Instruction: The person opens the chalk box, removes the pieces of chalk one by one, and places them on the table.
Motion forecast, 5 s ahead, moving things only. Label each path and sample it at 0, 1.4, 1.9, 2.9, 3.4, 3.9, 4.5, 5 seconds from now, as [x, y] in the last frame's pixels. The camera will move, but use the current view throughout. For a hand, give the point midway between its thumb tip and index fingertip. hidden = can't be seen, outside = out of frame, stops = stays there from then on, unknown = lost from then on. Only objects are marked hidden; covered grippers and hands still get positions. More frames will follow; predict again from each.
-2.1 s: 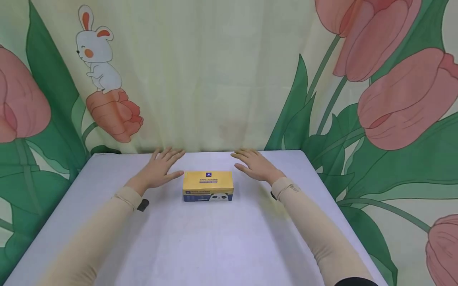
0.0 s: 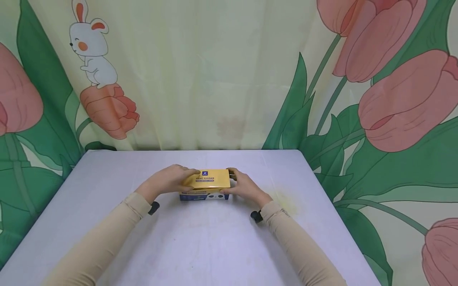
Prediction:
left hand: [197, 183] [195, 169] [191, 160] [192, 170] [193, 169] [184, 164] [173, 168] [185, 168]
right hand: [225, 180] [225, 181] [225, 181] [226, 181] [228, 171] [232, 168] [235, 179] [231, 175]

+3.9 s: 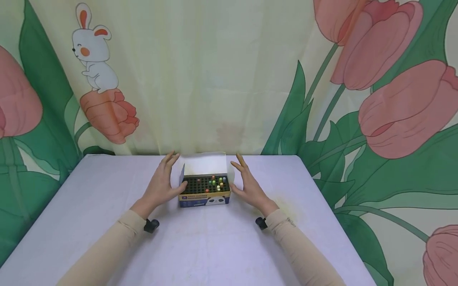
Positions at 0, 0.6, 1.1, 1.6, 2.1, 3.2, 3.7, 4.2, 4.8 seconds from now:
left hand: [184, 169] [173, 173] [185, 173] [192, 180] stops
right hand: [232, 173] [234, 184] [231, 180] [225, 179] [225, 181] [225, 177] [227, 174] [227, 170] [231, 163]

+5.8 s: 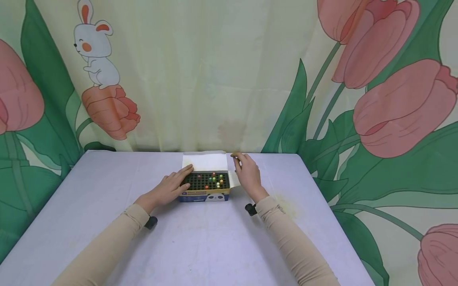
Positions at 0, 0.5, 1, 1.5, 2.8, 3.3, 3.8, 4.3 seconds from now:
right hand: [235, 158] [239, 159] [245, 160] [250, 163] [267, 173] [272, 178] [276, 180] [278, 181]

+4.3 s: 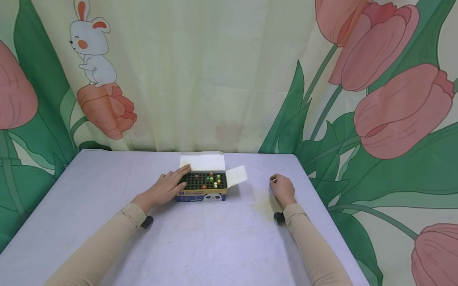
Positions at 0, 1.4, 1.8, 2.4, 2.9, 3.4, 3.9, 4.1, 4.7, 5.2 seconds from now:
right hand: [275, 181] [248, 159] [232, 159] [221, 165] [214, 170] [213, 174] stops

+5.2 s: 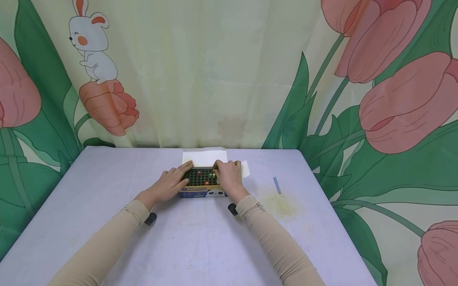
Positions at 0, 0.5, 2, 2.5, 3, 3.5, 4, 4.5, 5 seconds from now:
orange chalk stick: [214, 170] [214, 170] [214, 168] [214, 168] [216, 161] [219, 158] [226, 157] [239, 155] [249, 158]
right hand: [215, 170] [215, 169] [215, 164] [215, 164] [216, 152] [220, 149] [227, 144] [242, 142] [251, 145]

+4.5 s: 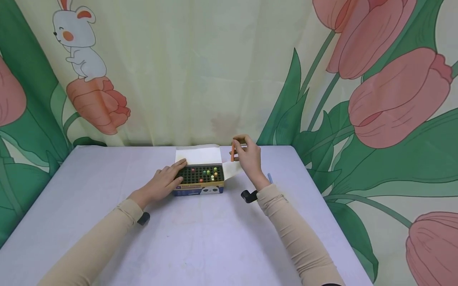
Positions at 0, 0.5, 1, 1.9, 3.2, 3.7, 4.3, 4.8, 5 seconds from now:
orange chalk stick: [233, 153] [243, 155] [247, 160] [259, 167] [268, 180] [270, 182] [271, 182] [271, 182] hidden
right hand: [235, 139] [244, 142] [249, 149] [260, 157] [267, 171] [270, 172] [270, 168] [263, 155] [257, 151]

